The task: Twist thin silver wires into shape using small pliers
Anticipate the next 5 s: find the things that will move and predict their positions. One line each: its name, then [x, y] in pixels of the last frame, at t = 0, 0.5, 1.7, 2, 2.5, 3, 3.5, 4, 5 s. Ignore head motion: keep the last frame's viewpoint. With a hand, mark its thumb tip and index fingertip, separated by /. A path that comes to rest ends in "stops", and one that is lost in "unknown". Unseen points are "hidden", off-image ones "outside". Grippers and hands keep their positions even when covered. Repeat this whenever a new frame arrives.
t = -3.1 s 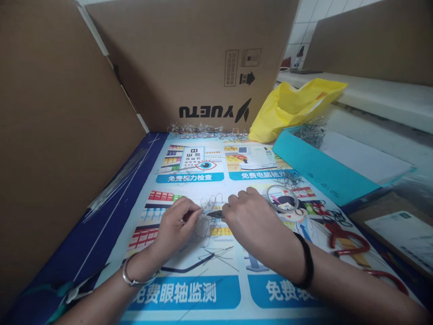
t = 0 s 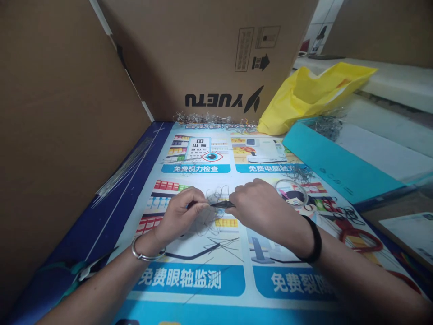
left hand: [207, 202]/[206, 208] [203, 199]/[204, 202] [197, 199]/[199, 205] [197, 200]/[199, 205] [197, 199]/[199, 205] [196, 199]/[199, 204] [197, 200]/[198, 205] stops
right hand: [230, 209]/[240, 208] [228, 210]/[239, 207] [223, 214]/[234, 213] [222, 215]/[233, 214] [221, 215]/[231, 215] [220, 216]/[231, 216] [221, 215]/[231, 214] [219, 215]/[231, 219] [222, 214]/[231, 213]

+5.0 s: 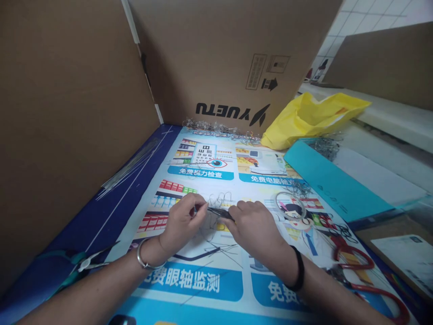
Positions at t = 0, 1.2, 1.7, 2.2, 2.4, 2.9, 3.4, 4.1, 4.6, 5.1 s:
right hand: [225, 218]/[233, 218] [234, 216]/[238, 219] [236, 216]/[240, 219] [234, 216]/[241, 219] [230, 218]/[239, 219] [231, 216]/[236, 217] [235, 219]/[233, 220] [238, 222]/[234, 224] [231, 217]/[236, 218] [230, 218]/[238, 219]

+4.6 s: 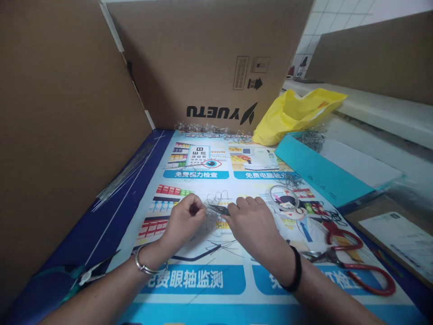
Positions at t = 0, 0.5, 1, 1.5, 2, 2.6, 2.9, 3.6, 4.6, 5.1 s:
small needle-nose pliers with yellow handles: [225, 210] [228, 212] [227, 213] [227, 210] [232, 204] [246, 199] [241, 197] [227, 208] [225, 213] [227, 218]
looped silver wire piece: [211, 218] [212, 218] [214, 222] [213, 217] [207, 208] [201, 204] [201, 204] [195, 204] [199, 208] [202, 212]
left hand: [203, 210]/[200, 211] [204, 209]/[202, 211] [205, 210]/[204, 211] [205, 204]/[204, 208] [198, 195]/[196, 201] [190, 189]/[189, 195] [190, 187]/[188, 195] [184, 184]/[181, 192] [187, 186]/[183, 195] [192, 189]/[188, 196]
right hand: [228, 215]/[233, 215] [227, 215]/[236, 215] [227, 216]/[235, 218] [226, 214]/[235, 214] [232, 208]/[238, 207] [244, 202]/[252, 201] [239, 199]/[249, 200] [226, 213]/[233, 211] [226, 218]/[234, 215] [231, 222]/[237, 220]

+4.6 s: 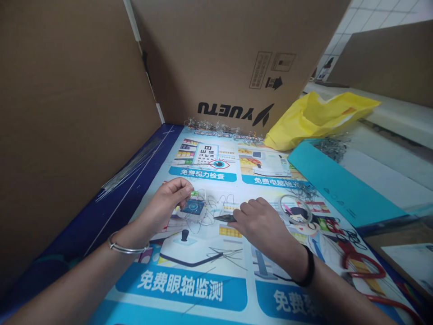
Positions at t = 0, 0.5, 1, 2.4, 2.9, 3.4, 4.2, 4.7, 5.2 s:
small needle-nose pliers with yellow handles: [230, 218] [232, 224] [231, 215] [223, 208] [233, 210] [233, 210] [226, 210] [228, 207] [229, 205]
looped silver wire piece: [204, 211] [207, 216] [205, 220] [205, 224] [207, 222] [212, 225] [214, 227] [216, 224] [219, 222]
left hand: [193, 187]/[188, 195] [198, 190]/[193, 197] [202, 196]/[199, 196] [205, 205]/[204, 214] [202, 201]/[207, 202] [200, 198]/[202, 194] [206, 205]/[208, 200] [211, 208]/[212, 206] [212, 209]/[213, 213]
right hand: [231, 224]/[240, 222] [235, 229]/[243, 227] [230, 221]/[236, 234] [218, 213]/[226, 211] [232, 214]/[243, 216] [230, 213]/[240, 214] [218, 213]/[232, 225] [223, 212]/[234, 222] [224, 210]/[235, 220]

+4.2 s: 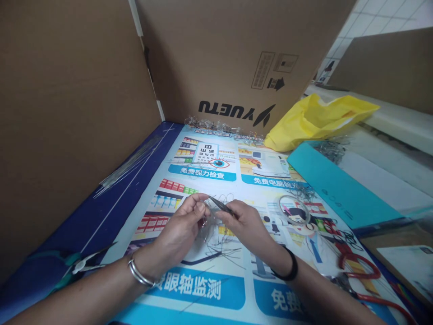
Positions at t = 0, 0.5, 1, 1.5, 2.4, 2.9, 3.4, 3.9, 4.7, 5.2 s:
small needle-nose pliers with yellow handles: [226, 209] [228, 206] [229, 204] [231, 204] [232, 204] [231, 205] [230, 206] [229, 207] [256, 202] [254, 200]
looped silver wire piece: [214, 226] [216, 223] [218, 221] [219, 221] [221, 222] [221, 225] [222, 229] [222, 231] stops
left hand: [207, 203]/[208, 198] [211, 207]/[212, 205] [212, 208]/[213, 212] [216, 213]/[213, 219] [213, 219]/[211, 219] [213, 223]/[215, 225] [212, 223]/[212, 227] [212, 221]/[212, 224] [212, 217]/[212, 221] [212, 217]/[212, 221]
right hand: [217, 211]/[232, 224] [223, 211]/[234, 221] [224, 209]/[235, 219] [224, 208]/[237, 217] [224, 208]/[237, 217] [224, 209]/[236, 218] [223, 211]/[237, 218] [223, 212]/[235, 220] [255, 205]/[261, 208] [248, 205]/[257, 201]

